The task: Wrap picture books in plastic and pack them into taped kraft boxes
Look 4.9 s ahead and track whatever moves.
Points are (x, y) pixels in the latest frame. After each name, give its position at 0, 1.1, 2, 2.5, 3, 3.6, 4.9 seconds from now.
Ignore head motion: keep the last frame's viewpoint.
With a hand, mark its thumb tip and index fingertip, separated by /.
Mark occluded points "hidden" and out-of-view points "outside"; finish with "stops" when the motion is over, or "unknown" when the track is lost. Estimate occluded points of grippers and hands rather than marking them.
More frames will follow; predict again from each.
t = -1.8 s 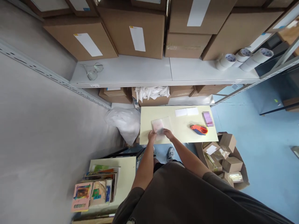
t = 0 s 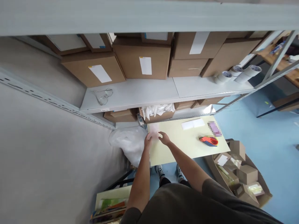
kraft cardboard box: hidden outside outside hidden hidden (206, 170) (182, 146)
left hand: (153, 135)/(151, 132) outside outside outside outside (175, 193)/(163, 177) unknown
right hand: (158, 138)/(158, 132) (164, 194)/(153, 186) outside outside outside (207, 158)/(196, 147) (190, 156)/(187, 146)

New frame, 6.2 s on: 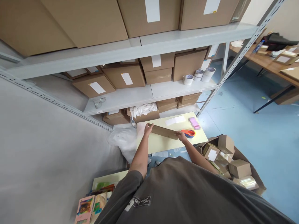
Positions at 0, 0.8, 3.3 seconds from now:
left hand: (153, 124)/(150, 123) (149, 131)/(143, 129) (159, 135)/(150, 128)
right hand: (174, 134)/(174, 131) (172, 130)/(174, 122) unknown

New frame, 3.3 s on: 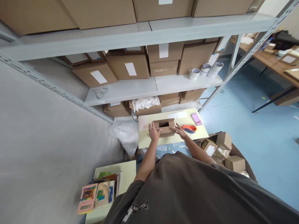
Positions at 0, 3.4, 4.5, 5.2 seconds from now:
orange and blue tape dispenser: (190, 129) (190, 129) (188, 126) (169, 124)
left hand: (161, 128)/(153, 122) (157, 124)/(151, 123) (158, 126)/(147, 126) (158, 126)/(150, 126)

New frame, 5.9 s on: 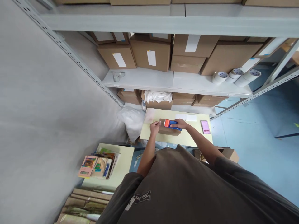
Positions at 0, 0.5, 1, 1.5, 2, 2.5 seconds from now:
orange and blue tape dispenser: (171, 124) (168, 124) (167, 123) (167, 123) (177, 124) (197, 130)
left hand: (160, 121)/(161, 125) (156, 122)/(157, 124) (158, 124)/(156, 123) (161, 127)/(162, 125) stops
right hand: (170, 126)/(175, 126) (165, 125)/(172, 125) (163, 125)/(170, 125) (164, 124)/(170, 125) (172, 125)/(179, 125) (193, 131)/(199, 132)

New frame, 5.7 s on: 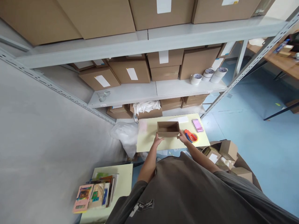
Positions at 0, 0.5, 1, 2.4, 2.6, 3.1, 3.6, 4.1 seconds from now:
right hand: (176, 137)/(175, 130) (179, 126)/(181, 125) (182, 125)/(183, 123) (172, 120)/(173, 119) (171, 117)/(171, 113) (147, 125)/(148, 120) (141, 133)/(142, 129) (142, 125)/(143, 122)

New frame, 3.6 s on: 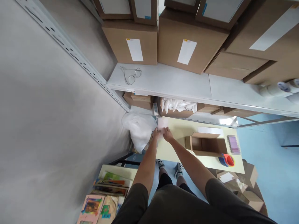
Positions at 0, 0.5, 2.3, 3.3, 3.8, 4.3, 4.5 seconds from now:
plastic-wrapped pink picture book: (163, 126) (169, 128) (208, 145) (208, 145) hidden hidden hidden
kraft cardboard box: (207, 145) (207, 145) (212, 144) (205, 143) (205, 145) (202, 145) (200, 144)
left hand: (161, 131)/(161, 129) (169, 132)/(167, 127) (201, 154)/(200, 143) (199, 145)/(194, 133) (200, 146)/(197, 136) (196, 144)/(193, 137) (194, 142)/(186, 135)
right hand: (164, 135)/(163, 128) (175, 131)/(174, 125) (223, 153)/(221, 143) (212, 147)/(217, 139) (211, 147)/(215, 138) unknown

